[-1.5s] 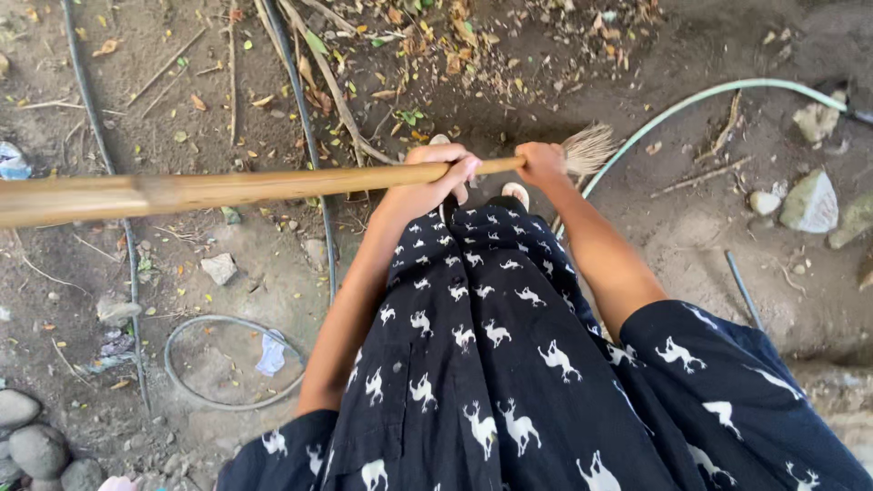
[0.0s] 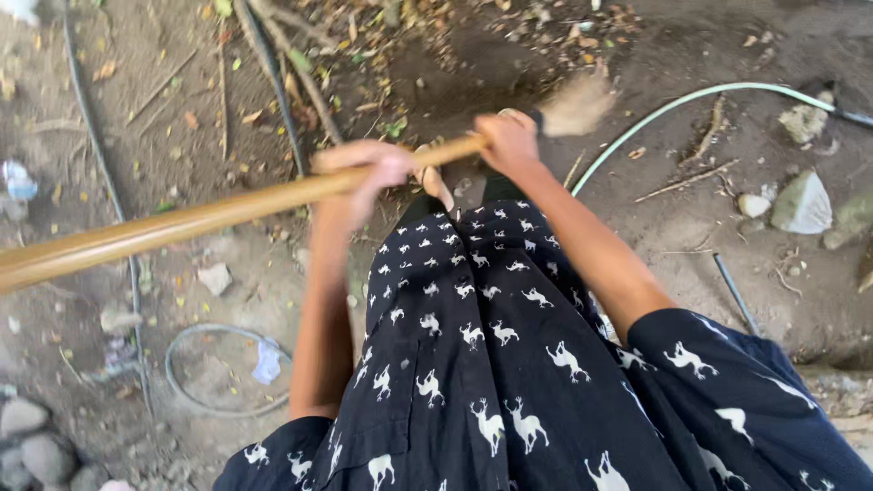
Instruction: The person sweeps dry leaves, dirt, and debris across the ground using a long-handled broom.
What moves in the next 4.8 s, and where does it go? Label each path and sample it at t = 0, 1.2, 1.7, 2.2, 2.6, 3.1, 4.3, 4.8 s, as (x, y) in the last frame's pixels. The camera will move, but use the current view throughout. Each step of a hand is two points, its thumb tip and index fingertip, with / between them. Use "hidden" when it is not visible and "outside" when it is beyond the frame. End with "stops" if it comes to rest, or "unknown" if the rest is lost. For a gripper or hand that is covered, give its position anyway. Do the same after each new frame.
long-handled straw broom: (348, 180) (442, 125) (371, 37) (318, 66) (350, 48) (300, 27) (532, 8) outside
left hand: (397, 164)/(403, 160) (591, 32)/(592, 34) outside outside outside/(441, 6) outside outside outside
right hand: (478, 143)/(485, 137) (569, 72)/(578, 65) (503, 32)/(512, 26) (423, 2)/(433, 0) (499, 89)/(503, 89) (385, 20)/(394, 17) (658, 25)/(662, 30) outside

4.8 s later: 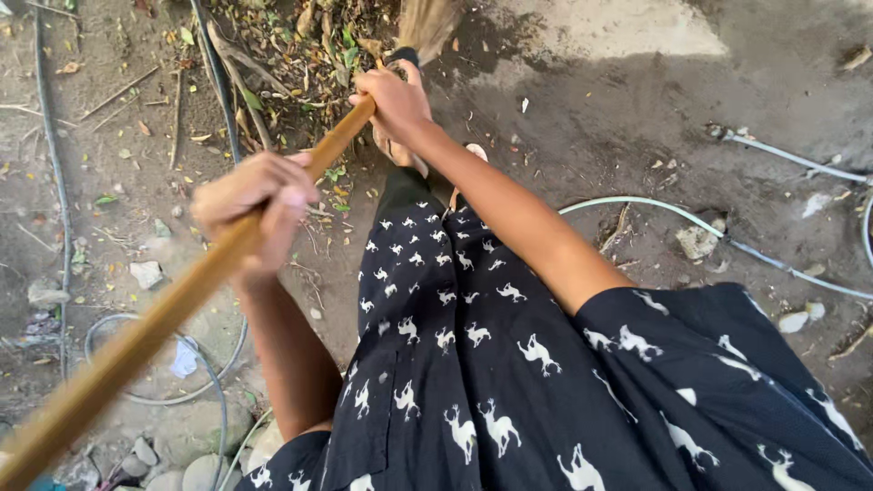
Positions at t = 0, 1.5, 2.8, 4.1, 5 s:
long-handled straw broom: (303, 173) (322, 93) (352, 53) outside outside
left hand: (297, 176)/(299, 196) (370, 15)/(376, 34) outside outside outside
right hand: (356, 98)/(368, 100) (472, 84)/(474, 78) outside outside outside

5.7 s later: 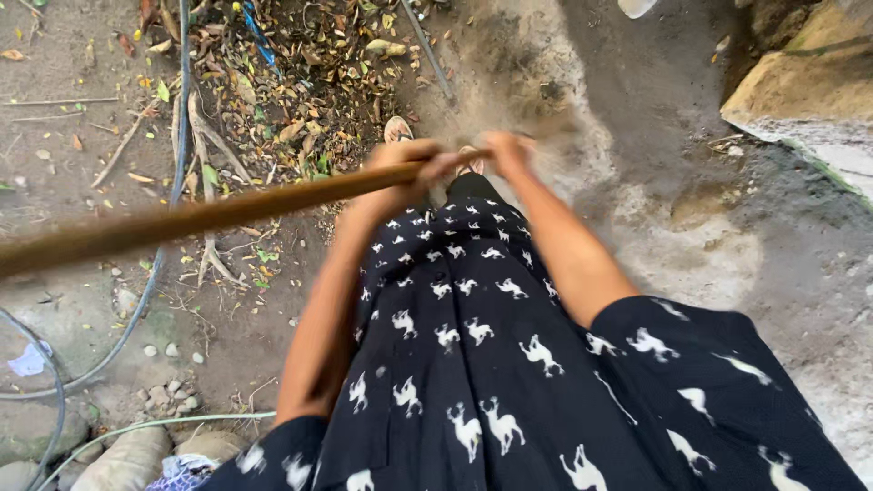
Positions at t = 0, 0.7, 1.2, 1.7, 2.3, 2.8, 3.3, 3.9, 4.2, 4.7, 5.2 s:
long-handled straw broom: (362, 183) (393, 108) (363, 39) (485, 43) (410, 53) outside outside outside outside outside outside
left hand: (449, 162)/(447, 163) (501, 93)/(497, 98) outside (654, 10)/(634, 27) outside outside outside outside outside outside outside
right hand: (485, 136)/(485, 142) (535, 128)/(542, 120) (413, 35)/(417, 28) (607, 96)/(609, 92) outside (585, 14)/(582, 9) outside outside outside outside outside

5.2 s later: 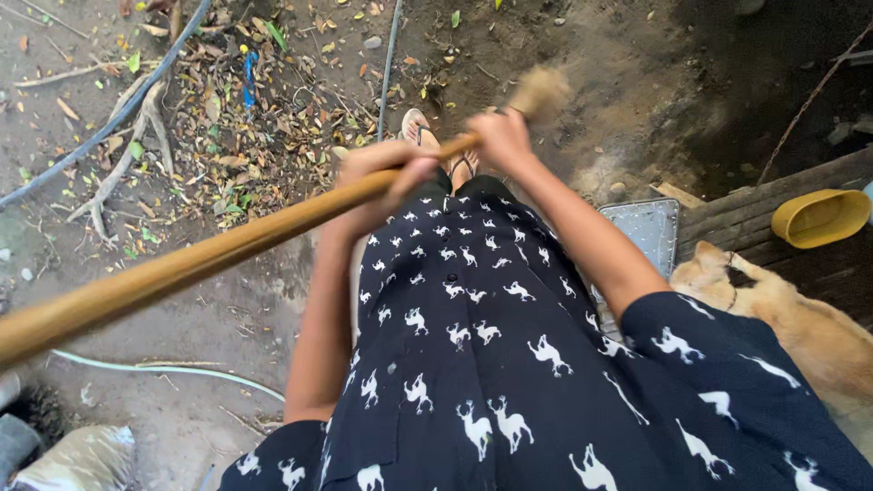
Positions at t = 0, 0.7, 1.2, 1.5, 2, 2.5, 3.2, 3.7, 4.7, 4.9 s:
long-handled straw broom: (348, 195) (259, 136) (265, 164) (204, 137) (338, 108) (262, 42) outside outside outside outside
left hand: (427, 167)/(429, 162) (266, 87)/(279, 95) (286, 107)/(294, 115) (140, 104)/(161, 114) (380, 33)/(386, 48) outside outside outside outside outside
right hand: (476, 147)/(472, 137) (353, 84)/(362, 83) (391, 130)/(392, 124) (277, 90)/(292, 92) (478, 72)/(478, 69) (340, 17)/(342, 7) outside outside outside outside

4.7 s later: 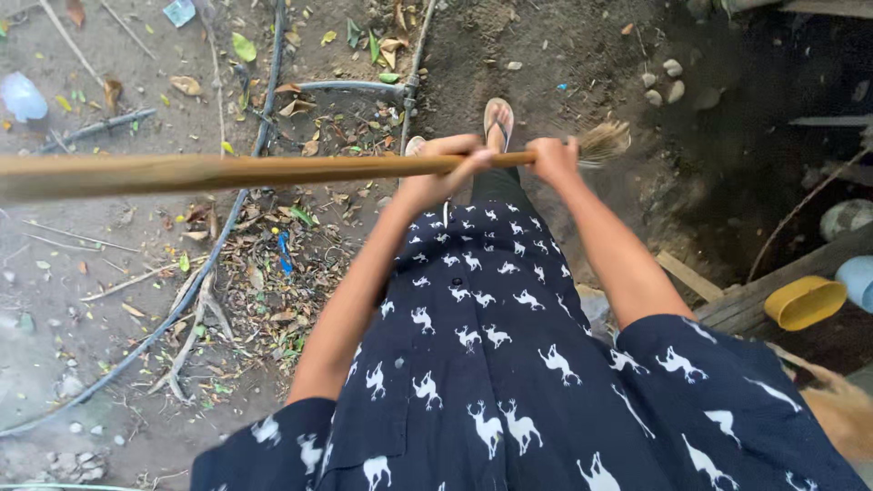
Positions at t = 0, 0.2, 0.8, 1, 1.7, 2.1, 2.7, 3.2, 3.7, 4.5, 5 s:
long-handled straw broom: (389, 166) (385, 154) (434, 111) (483, 88) (469, 42) (447, 51) outside outside outside outside outside
left hand: (484, 153)/(479, 162) (477, 128)/(472, 141) (551, 68)/(541, 81) (638, 65)/(624, 77) outside outside outside outside outside outside outside
right hand: (526, 160)/(524, 159) (500, 141)/(507, 137) (546, 113)/(549, 107) (607, 128)/(602, 126) (579, 53)/(585, 49) (552, 15)/(555, 8) (515, 10)/(516, 9) outside outside outside outside

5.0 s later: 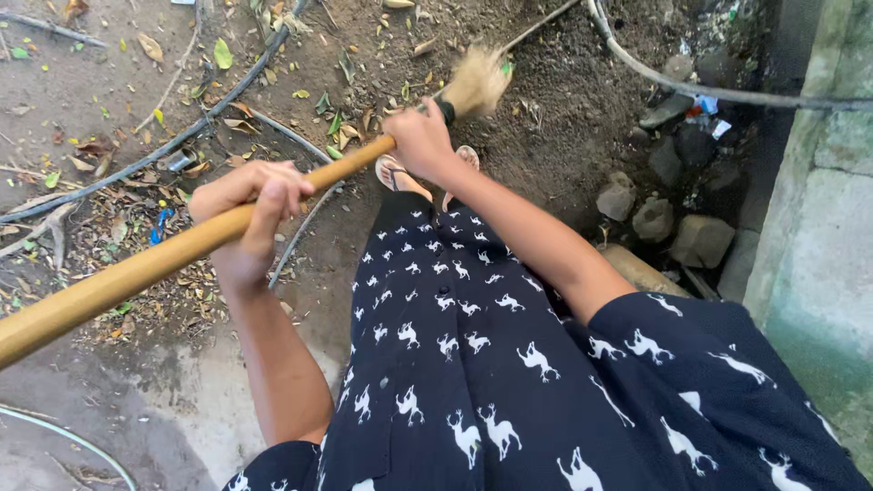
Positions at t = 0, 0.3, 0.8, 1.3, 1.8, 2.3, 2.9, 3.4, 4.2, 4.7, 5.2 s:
long-handled straw broom: (300, 187) (304, 193) (221, 217) (208, 233) (290, 169) (226, 94) (320, 52) (297, 45) (229, 86) (179, 145) (311, 79)
left hand: (291, 176)/(303, 196) (331, 165)/(340, 186) (151, 218)/(177, 230) (176, 195)/(190, 200) (306, 110)/(314, 112) outside/(179, 15) outside outside outside/(228, 1) (35, 13)/(67, 21) outside
right hand: (395, 145)/(396, 141) (430, 175)/(430, 172) (334, 167)/(337, 161) (339, 145)/(337, 142) (434, 71)/(437, 72) (339, 44)/(335, 35) outside outside (393, 40)/(389, 34) (269, 24)/(267, 22) outside

